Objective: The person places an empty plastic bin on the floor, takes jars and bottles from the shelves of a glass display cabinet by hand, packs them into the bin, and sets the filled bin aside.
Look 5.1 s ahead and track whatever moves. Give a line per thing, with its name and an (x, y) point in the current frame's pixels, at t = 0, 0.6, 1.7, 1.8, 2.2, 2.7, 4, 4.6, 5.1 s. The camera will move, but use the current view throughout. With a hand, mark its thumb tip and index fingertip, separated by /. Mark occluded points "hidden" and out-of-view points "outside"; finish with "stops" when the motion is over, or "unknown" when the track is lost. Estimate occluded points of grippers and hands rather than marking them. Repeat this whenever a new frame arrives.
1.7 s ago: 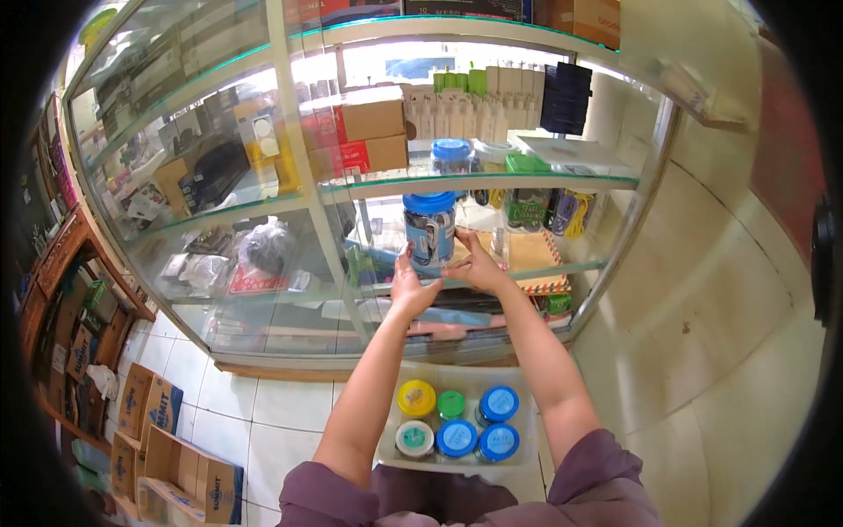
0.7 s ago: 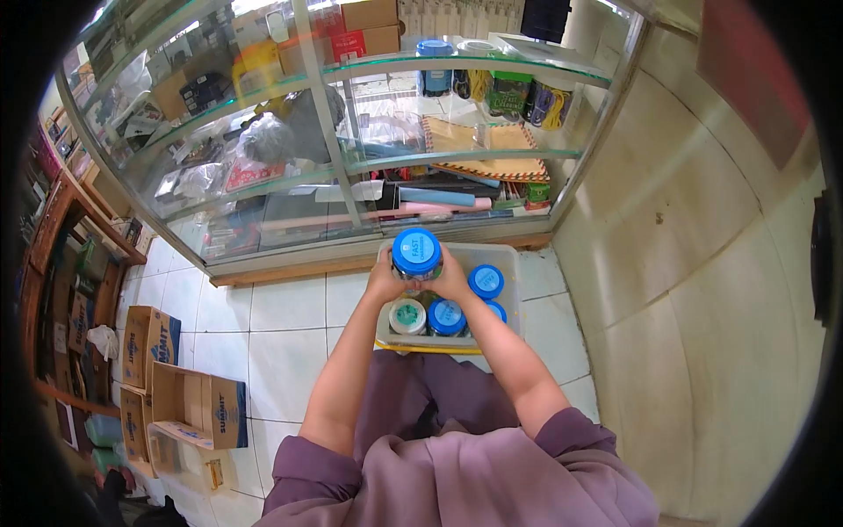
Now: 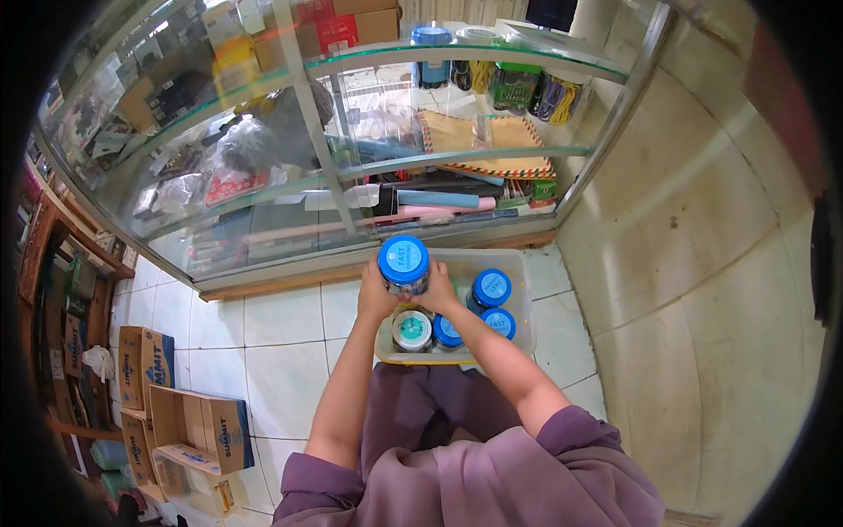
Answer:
clear jar with blue lid: (431, 57) (431, 57) (431, 57) (432, 56) (430, 60) (431, 65) (510, 240) (471, 269) (458, 267)
left hand: (407, 296)/(380, 253) (424, 297)/(381, 251) (438, 98)/(426, 77) (435, 111)/(430, 92) (428, 111)/(408, 78) (432, 121)/(404, 87) (499, 277)/(487, 255) (444, 287)/(444, 289) (445, 287)/(445, 289)
right hand: (403, 298)/(428, 256) (418, 307)/(435, 253) (425, 107)/(441, 63) (422, 105)/(444, 65) (426, 112)/(445, 66) (441, 107)/(467, 77) (502, 286)/(541, 218) (454, 293)/(494, 257) (453, 304)/(475, 261)

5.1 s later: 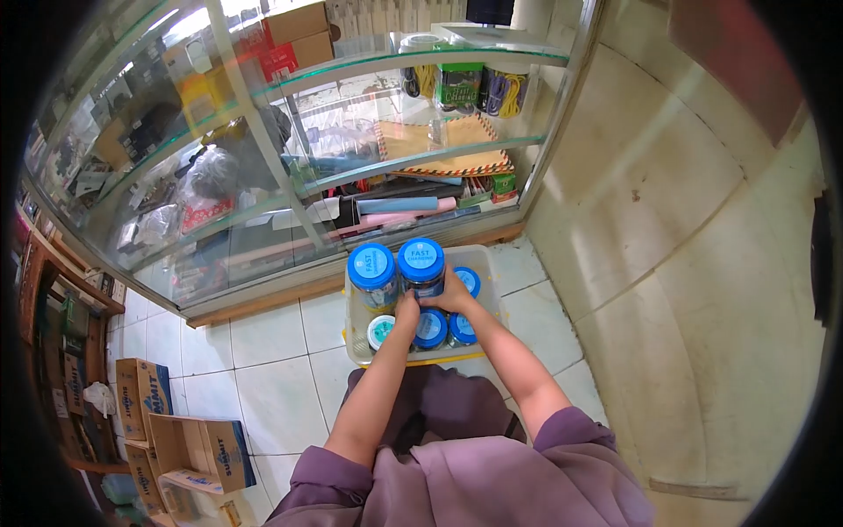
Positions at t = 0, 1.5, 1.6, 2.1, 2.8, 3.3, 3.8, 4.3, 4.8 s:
square jar with green lid: (458, 83) (458, 83) (453, 88) (460, 119) (491, 263) (481, 264) (473, 261) stops
left hand: (410, 288)/(413, 291) (448, 127)/(427, 90) (449, 127)/(429, 93) (458, 167)/(435, 135) (482, 278)/(465, 266) (453, 281)/(455, 284) (461, 295)/(465, 308) (481, 140)/(481, 135) (473, 105)/(455, 98)
right hand: (419, 304)/(438, 260) (457, 130)/(474, 99) (459, 133)/(474, 105) (468, 171)/(492, 126) (485, 299)/(523, 256) (461, 287)/(510, 273) (477, 296)/(500, 264) (516, 170)/(519, 158) (517, 90)/(523, 90)

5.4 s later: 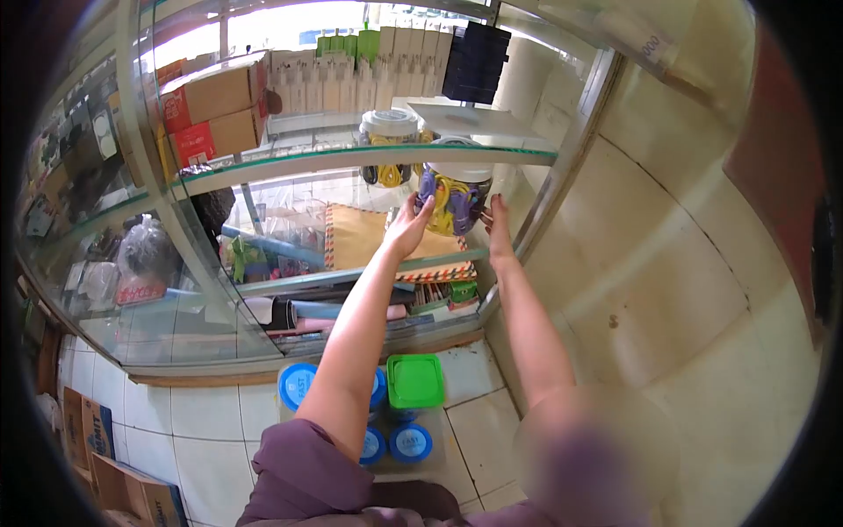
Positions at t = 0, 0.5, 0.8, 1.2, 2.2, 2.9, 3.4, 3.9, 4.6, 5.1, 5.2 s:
white-lidded jar of purple and yellow cables: (454, 191) (443, 293) (358, 416) (319, 436) (307, 448) (311, 440) stops
white-lidded jar of yellow and black cables: (389, 149) (389, 149) (389, 149) (389, 149) (389, 149) (389, 149) (385, 149) (384, 158) (382, 237) (415, 444) (410, 457)
left hand: (432, 200)/(410, 194) (422, 346)/(406, 307) (325, 474)/(313, 430) (288, 478)/(273, 442) (272, 483)/(245, 453) (374, 217)/(356, 198) (379, 200)/(354, 165) (376, 223)/(347, 176) (363, 302)/(336, 244) (399, 512)/(371, 459) (401, 520)/(372, 473)
right hand: (497, 197)/(495, 197) (496, 290)/(489, 275) (394, 440)/(411, 400) (334, 464)/(351, 431) (353, 465)/(358, 449) (396, 212)/(421, 194) (373, 195)/(405, 153) (382, 205)/(412, 171) (386, 290)/(421, 232) (421, 504)/(461, 442) (417, 509)/(454, 454)

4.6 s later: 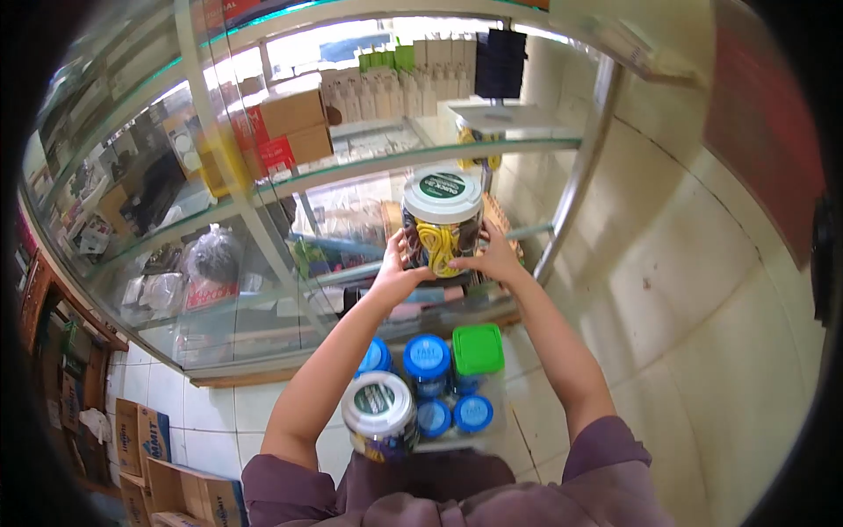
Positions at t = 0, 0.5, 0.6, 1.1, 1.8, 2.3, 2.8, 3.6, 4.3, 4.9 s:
white-lidded jar of yellow and black cables: (443, 223) (486, 396) (480, 412) (466, 409) (455, 403) stops
left hand: (435, 276)/(406, 231) (473, 458)/(447, 413) (474, 469)/(448, 428) (469, 456)/(423, 422) (467, 464)/(426, 440) (469, 473)/(433, 443) (425, 506)/(436, 487) (364, 397)/(334, 372) (363, 392)/(345, 388) (357, 376)/(370, 396)
right hand: (452, 266)/(475, 217) (492, 451)/(525, 388) (486, 461)/(518, 405) (465, 455)/(503, 410) (445, 449)/(494, 412) (445, 453)/(492, 412) (485, 478)/(492, 445) (482, 373)/(500, 329) (488, 414)/(518, 390) (502, 413)/(513, 408)

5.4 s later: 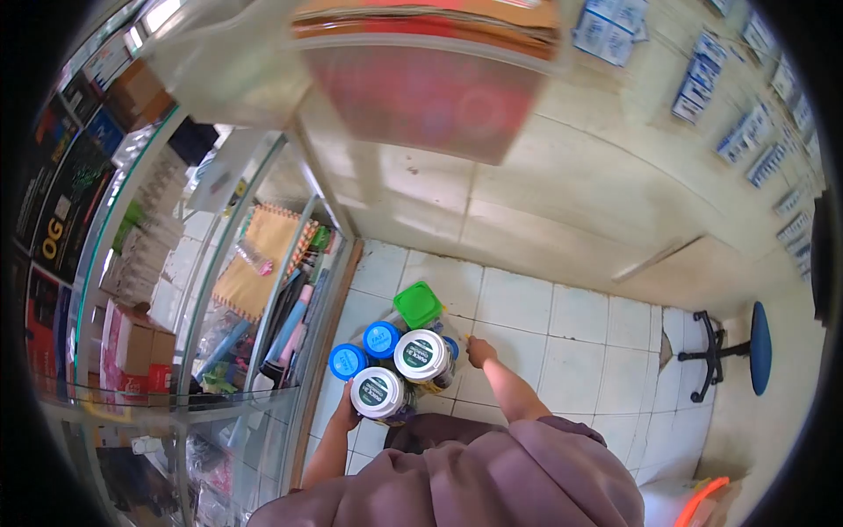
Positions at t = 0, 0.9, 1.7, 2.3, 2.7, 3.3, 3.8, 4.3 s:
clear jar with blue lid: (348, 362) (548, 298) (580, 292) (585, 287) (586, 287) (586, 287) hidden hidden
clear jar with blue lid: (382, 340) (580, 301) (609, 297) (613, 291) (615, 292) (615, 292) hidden hidden
square jar with green lid: (418, 306) (613, 298) (638, 299) (641, 294) (639, 291) (639, 291) hidden hidden
white-lidded jar of purple and yellow cables: (381, 397) (557, 338) (588, 331) (594, 324) (595, 324) (595, 324) hidden hidden
white-lidded jar of yellow and black cables: (425, 360) (595, 335) (622, 331) (627, 325) (628, 324) (628, 324) hidden hidden
clear plastic bin with yellow handles: (408, 368) (566, 342) (590, 337) (594, 330) (593, 325) (593, 325) hidden hidden
left hand: (350, 379)/(373, 379) (534, 331)/(531, 323) (564, 312)/(556, 312) (568, 304)/(562, 308) (563, 306)/(557, 309) (454, 389)/(450, 386) outside outside
right hand: (469, 351)/(472, 344) (613, 355)/(618, 347) (634, 348)/(639, 345) (639, 342)/(642, 340) (639, 340)/(641, 338) (628, 261)/(626, 258) (453, 508)/(441, 496) outside

